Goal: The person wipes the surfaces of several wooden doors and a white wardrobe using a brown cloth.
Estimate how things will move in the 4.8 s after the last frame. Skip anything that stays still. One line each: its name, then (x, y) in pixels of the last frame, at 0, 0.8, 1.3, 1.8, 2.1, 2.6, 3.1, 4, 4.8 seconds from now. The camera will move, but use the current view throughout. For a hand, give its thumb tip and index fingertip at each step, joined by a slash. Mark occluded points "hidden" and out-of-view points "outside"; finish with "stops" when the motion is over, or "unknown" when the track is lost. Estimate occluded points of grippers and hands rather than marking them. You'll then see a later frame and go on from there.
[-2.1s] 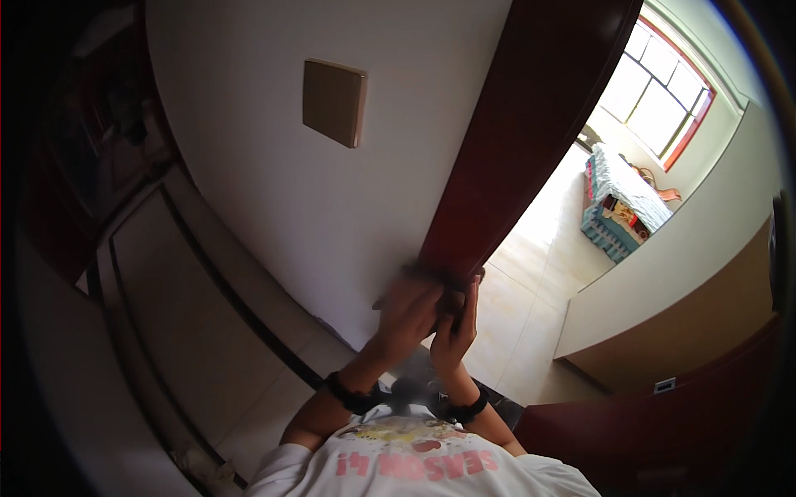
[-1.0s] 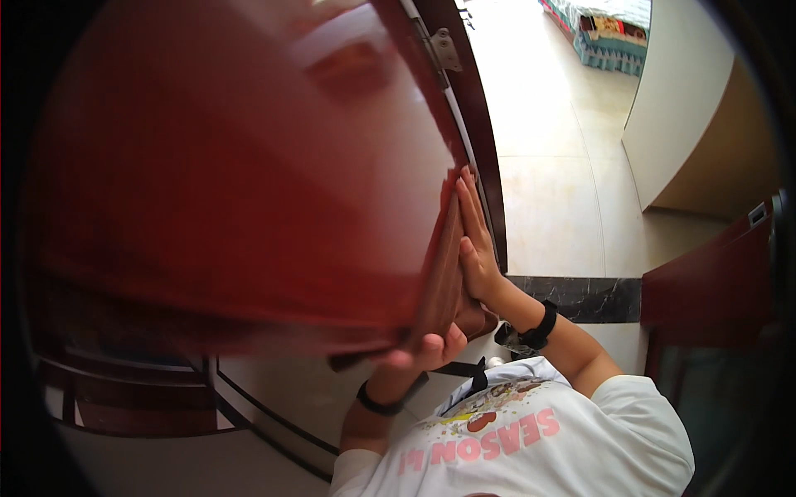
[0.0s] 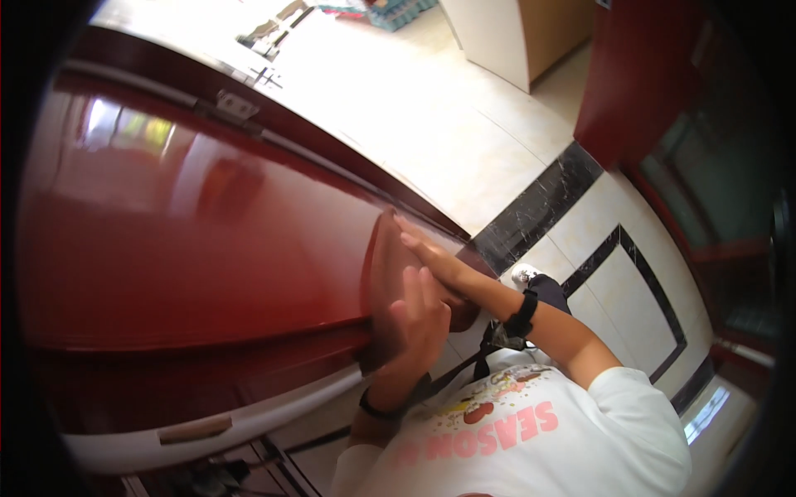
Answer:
brown cloth: (393, 276) (391, 265) (453, 290) (446, 301) (426, 305) (436, 277) (445, 286) (323, 302) (213, 304)
left hand: (423, 303)/(423, 278) (446, 279)/(441, 262) (465, 307)/(466, 291) (448, 322)/(420, 291) (460, 290)/(405, 277) (463, 271)/(435, 249) (487, 290)/(434, 261) (471, 329)/(407, 294) (425, 331)/(339, 338)
right hand: (406, 237)/(396, 219) (354, 210)/(346, 183) (442, 266)/(439, 249) (405, 302)/(385, 244) (440, 358)/(404, 262) (440, 311)/(415, 244) (473, 310)/(434, 230) (336, 388)/(238, 344) (223, 343)/(121, 344)

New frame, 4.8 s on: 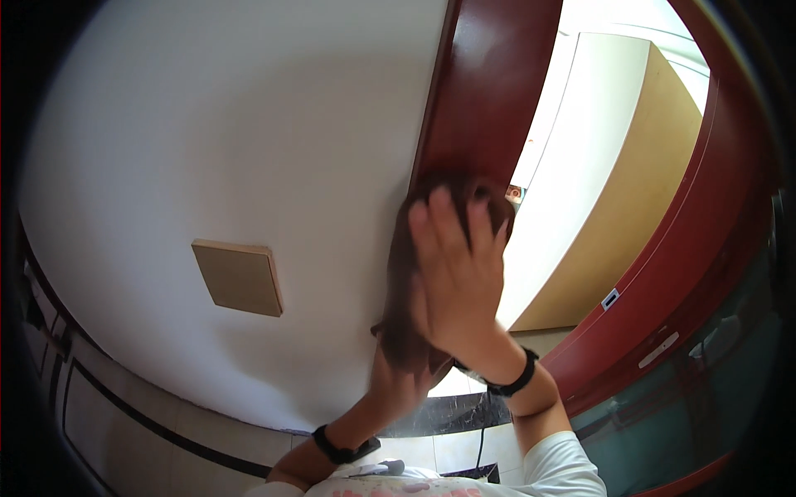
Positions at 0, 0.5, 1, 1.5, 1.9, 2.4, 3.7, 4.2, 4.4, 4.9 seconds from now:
brown cloth: (410, 261) (433, 166) (413, 222) (427, 224) (417, 298) (415, 354) (493, 127) (441, 186) (455, 158) (474, 197)
left hand: (434, 363)/(420, 327) (449, 314)/(420, 273) (438, 334)/(431, 313) (438, 352)/(414, 321) (436, 373)/(404, 337) (422, 394)/(413, 351) (488, 269)/(464, 195) (487, 302)/(435, 238) (489, 305)/(426, 237) (467, 326)/(448, 272)
right hand: (408, 276)/(399, 217) (450, 154)/(441, 56) (421, 229)/(404, 152) (434, 232)/(459, 150) (428, 301)/(454, 246) (426, 343)/(417, 339) (549, 49)/(557, 24) (460, 127)/(430, 75) (460, 62)/(419, 31) (488, 147)/(522, 58)

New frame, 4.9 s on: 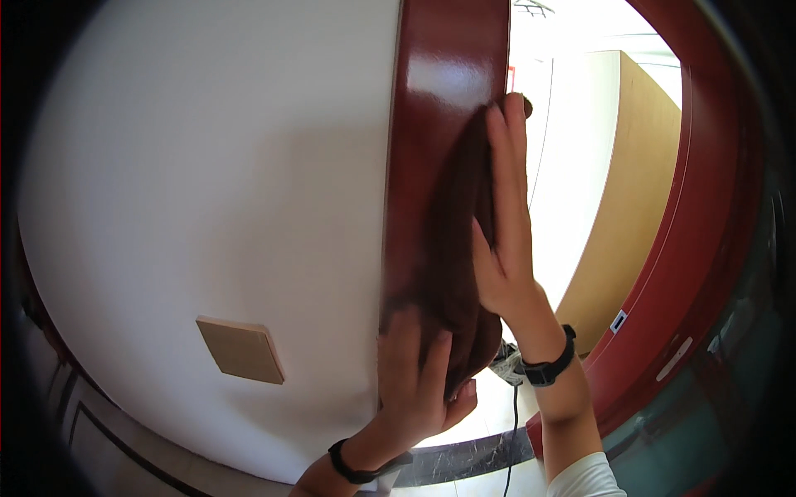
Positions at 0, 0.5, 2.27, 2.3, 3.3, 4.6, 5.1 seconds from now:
brown cloth: (458, 255) (443, 375) (84, 395) (84, 396) (51, 347) (28, 245) (36, 256)
left hand: (467, 372)/(441, 325) (452, 403)/(456, 385) (81, 409)/(74, 403) (81, 411)/(75, 406) (45, 356)/(45, 355) (27, 246)/(30, 226) (34, 249)/(40, 233)
right hand: (465, 207)/(486, 118) (447, 380)/(437, 360) (95, 385)/(93, 380) (93, 384)/(91, 381) (53, 333)/(55, 330) (32, 260)/(28, 246) (38, 270)/(37, 263)

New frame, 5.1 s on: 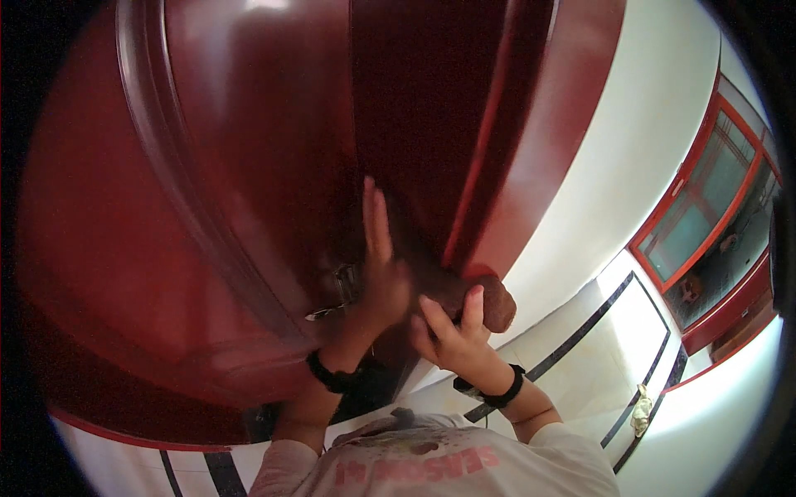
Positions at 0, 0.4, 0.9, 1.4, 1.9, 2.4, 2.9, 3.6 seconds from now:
brown cloth: (435, 276) (456, 187) (466, 156) (461, 116) (421, 243) (262, 301) (179, 221) (106, 163)
left hand: (409, 261)/(372, 184) (441, 218)/(392, 55) (390, 172)/(341, 79) (428, 137)/(375, 42) (391, 269)/(360, 223) (209, 315)/(201, 294) (138, 222)/(136, 202) (101, 165)/(79, 144)
right hand: (417, 318)/(414, 300) (426, 272)/(472, 202) (430, 228)/(479, 130) (438, 177)/(490, 103) (377, 293)/(380, 234) (306, 288)/(298, 265) (260, 195)/(252, 175) (105, 152)/(94, 112)

